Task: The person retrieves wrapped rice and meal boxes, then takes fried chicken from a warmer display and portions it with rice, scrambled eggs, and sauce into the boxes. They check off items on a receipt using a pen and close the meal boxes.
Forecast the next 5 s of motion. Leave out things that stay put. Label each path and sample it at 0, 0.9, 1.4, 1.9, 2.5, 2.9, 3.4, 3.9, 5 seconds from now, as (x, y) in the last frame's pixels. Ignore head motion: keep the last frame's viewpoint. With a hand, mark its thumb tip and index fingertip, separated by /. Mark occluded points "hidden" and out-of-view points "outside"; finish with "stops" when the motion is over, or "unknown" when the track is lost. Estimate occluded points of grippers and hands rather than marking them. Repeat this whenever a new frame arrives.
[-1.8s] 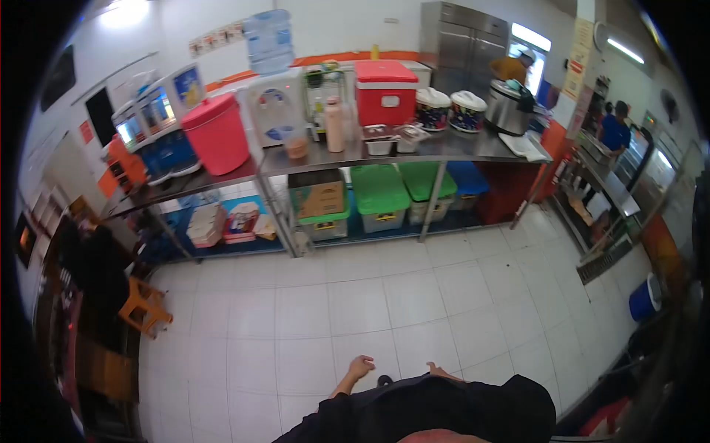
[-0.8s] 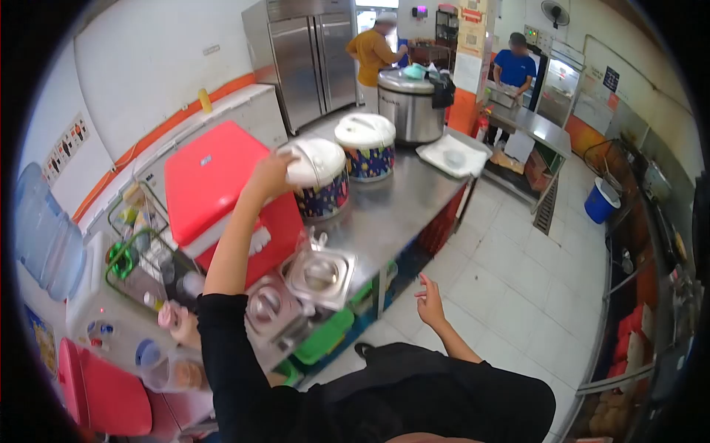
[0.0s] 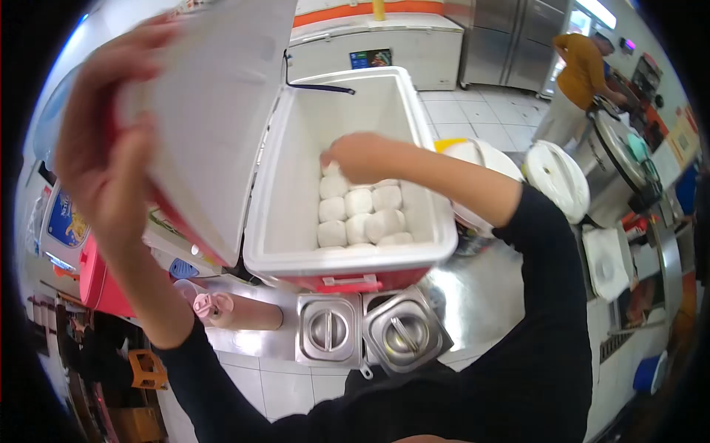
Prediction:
red cooler lid: (205, 122) (192, 191) (175, 145) (296, 102) hidden hidden hidden hidden hidden
white wrapped rice portion: (395, 240) (395, 240) hidden hidden outside outside outside hidden hidden
white wrapped rice portion: (384, 225) (371, 216) (401, 233) (382, 187) outside outside outside hidden hidden
left hand: (141, 117)/(155, 61) (75, 171)/(79, 141) (82, 142)/(84, 94) (326, 125)/(360, 107) outside outside outside unknown
right hand: (349, 163)/(331, 163) (386, 226)/(373, 227) (393, 253)/(390, 247) (381, 209)/(355, 167) outside outside outside unknown

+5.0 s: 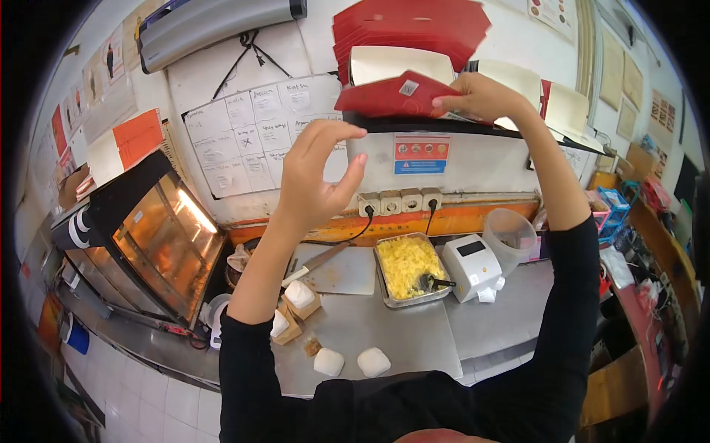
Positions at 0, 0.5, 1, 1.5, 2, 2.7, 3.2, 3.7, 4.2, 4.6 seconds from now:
white wrapped rice portion: (328, 362) (328, 362) (328, 362) (328, 362) (328, 362) hidden hidden (315, 366) (305, 380) (320, 375)
white wrapped rice portion: (374, 362) (374, 362) (374, 362) (372, 343) (350, 313) stops
red paper meal box: (402, 94) (439, 84) (452, 238) (448, 320) (391, 345) (308, 359) (310, 402) (267, 405) (314, 381) (315, 372)
red paper meal box: (402, 94) (438, 85) (455, 250) (452, 322) (391, 351) (419, 336) (406, 339) stops
left hand: (357, 157)/(357, 136) (383, 101)/(342, 46) unknown
right hand: (437, 107)/(448, 111) (506, 52)/(511, 43) unknown

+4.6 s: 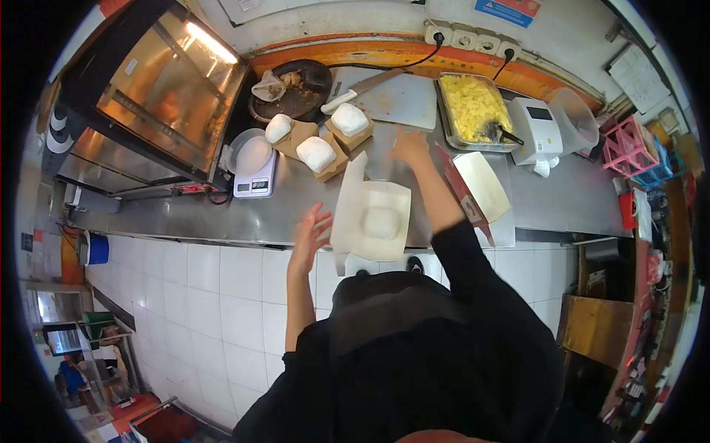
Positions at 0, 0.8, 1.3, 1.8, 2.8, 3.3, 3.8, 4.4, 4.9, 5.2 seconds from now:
white wrapped rice portion: (380, 223) (421, 204) (429, 192) (429, 192) (429, 192) hidden hidden hidden hidden hidden
white wrapped rice portion: (408, 146) (436, 187) (453, 215) (459, 211) (459, 211) hidden hidden hidden hidden hidden
red paper meal box: (374, 219) (412, 201) (409, 190) (403, 184) stops
red paper meal box: (475, 189) (473, 191) (463, 201) (456, 198) stops
small sauce packet: (360, 179) (360, 179) (360, 179) (350, 173) (410, 209) hidden hidden hidden hidden hidden
left hand: (320, 219)/(322, 205) (363, 190)/(376, 183) (384, 196)/(381, 176) (354, 173)/(352, 170) (422, 243)/(419, 236) (257, 293)/(258, 289) (193, 262)/(188, 257) (128, 298)/(120, 299) (129, 322)/(123, 322) (124, 291)/(121, 291)
right hand: (391, 154)/(397, 133) (465, 211)/(461, 189) (449, 223)/(453, 198) (466, 166)/(469, 165) (452, 181)/(452, 180) (264, 117)/(255, 107) (255, 83)/(261, 76) (130, 298)/(131, 284) (120, 303)/(119, 309) (121, 272)/(122, 286)

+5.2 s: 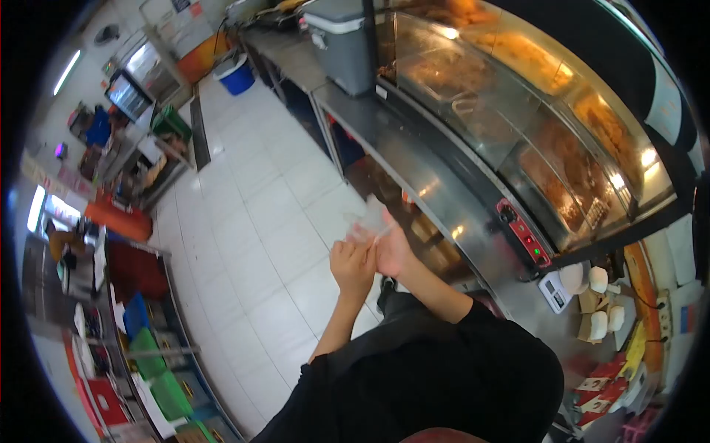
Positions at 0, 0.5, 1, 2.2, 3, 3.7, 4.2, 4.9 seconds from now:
sliding glass warmer door: (449, 83) (449, 83) (445, 61) (538, 113) stops
fried chicken piece: hidden hidden hidden hidden hidden (466, 61) (401, 47) (445, 55)
left hand: (372, 245)/(372, 241) (398, 150)/(393, 146) (413, 47)/(403, 41) (370, 62)/(372, 50) (374, 62)/(376, 49) (374, 60)/(374, 48) (378, 67)/(378, 54) (372, 61)/(371, 49)
right hand: (385, 209)/(358, 221) (390, 115)/(383, 117) (418, 122)/(417, 123) (453, 54)/(463, 54) (463, 46)/(476, 45) (460, 61)/(478, 61) (410, 43)/(417, 42) (445, 58)/(465, 52)

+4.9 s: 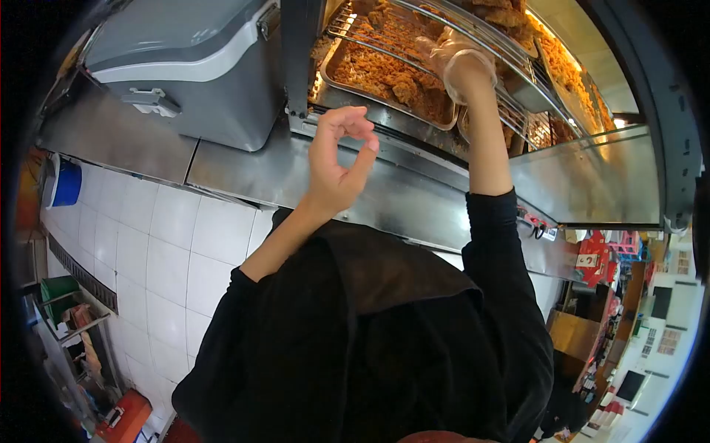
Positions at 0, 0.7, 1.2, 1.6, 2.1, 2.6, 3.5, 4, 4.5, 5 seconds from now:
sliding glass warmer door: (588, 181) (588, 181) (588, 181) (588, 181) (588, 181) (588, 181) (588, 181) (579, 184) (579, 137) (524, 109)
fried chicken pieces: hidden hidden hidden hidden hidden hidden (458, 68) (535, 344) (581, 316) (607, 202)
left hand: (371, 141)/(359, 111) (357, 142)/(344, 116) (354, 141)/(343, 117) (338, 139)/(323, 114) (353, 141)/(341, 118) (365, 146)/(356, 123) (352, 149)/(341, 127) (549, 214)/(561, 198) (574, 182)/(579, 163) (504, 175)/(487, 178)
right hand: (446, 61)/(474, 47) (485, 40)/(508, 30) (472, 39)/(493, 25) (469, 23)/(490, 7) (434, 55)/(444, 25) (428, 61)/(445, 55) (442, 62)/(455, 52) (546, 352)/(540, 329) (584, 331)/(584, 309) (603, 211)/(607, 193)

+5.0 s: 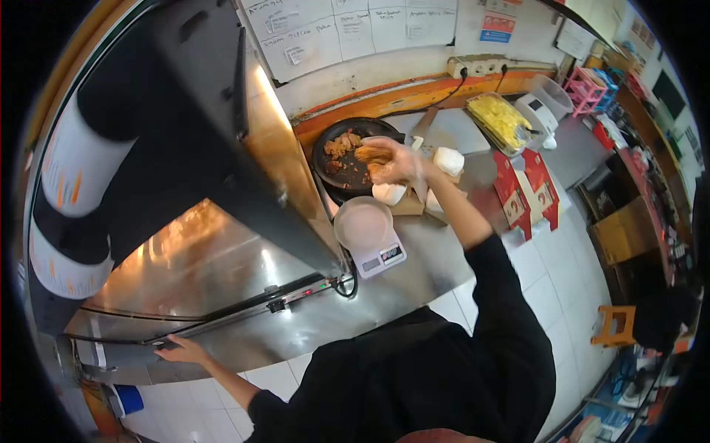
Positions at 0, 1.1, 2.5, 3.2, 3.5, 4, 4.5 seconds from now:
sliding glass warmer door: (144, 288) (161, 374) hidden hidden hidden hidden hidden
stone pestle: hidden (374, 132) (355, 135) (356, 157) (363, 158) (369, 137) (380, 157)
right hand: (380, 179)/(370, 144) (383, 141)/(360, 125) (349, 141)/(347, 131) (352, 152)/(350, 146) (358, 149)/(357, 146) (365, 139)/(362, 133) (371, 150)/(369, 147)

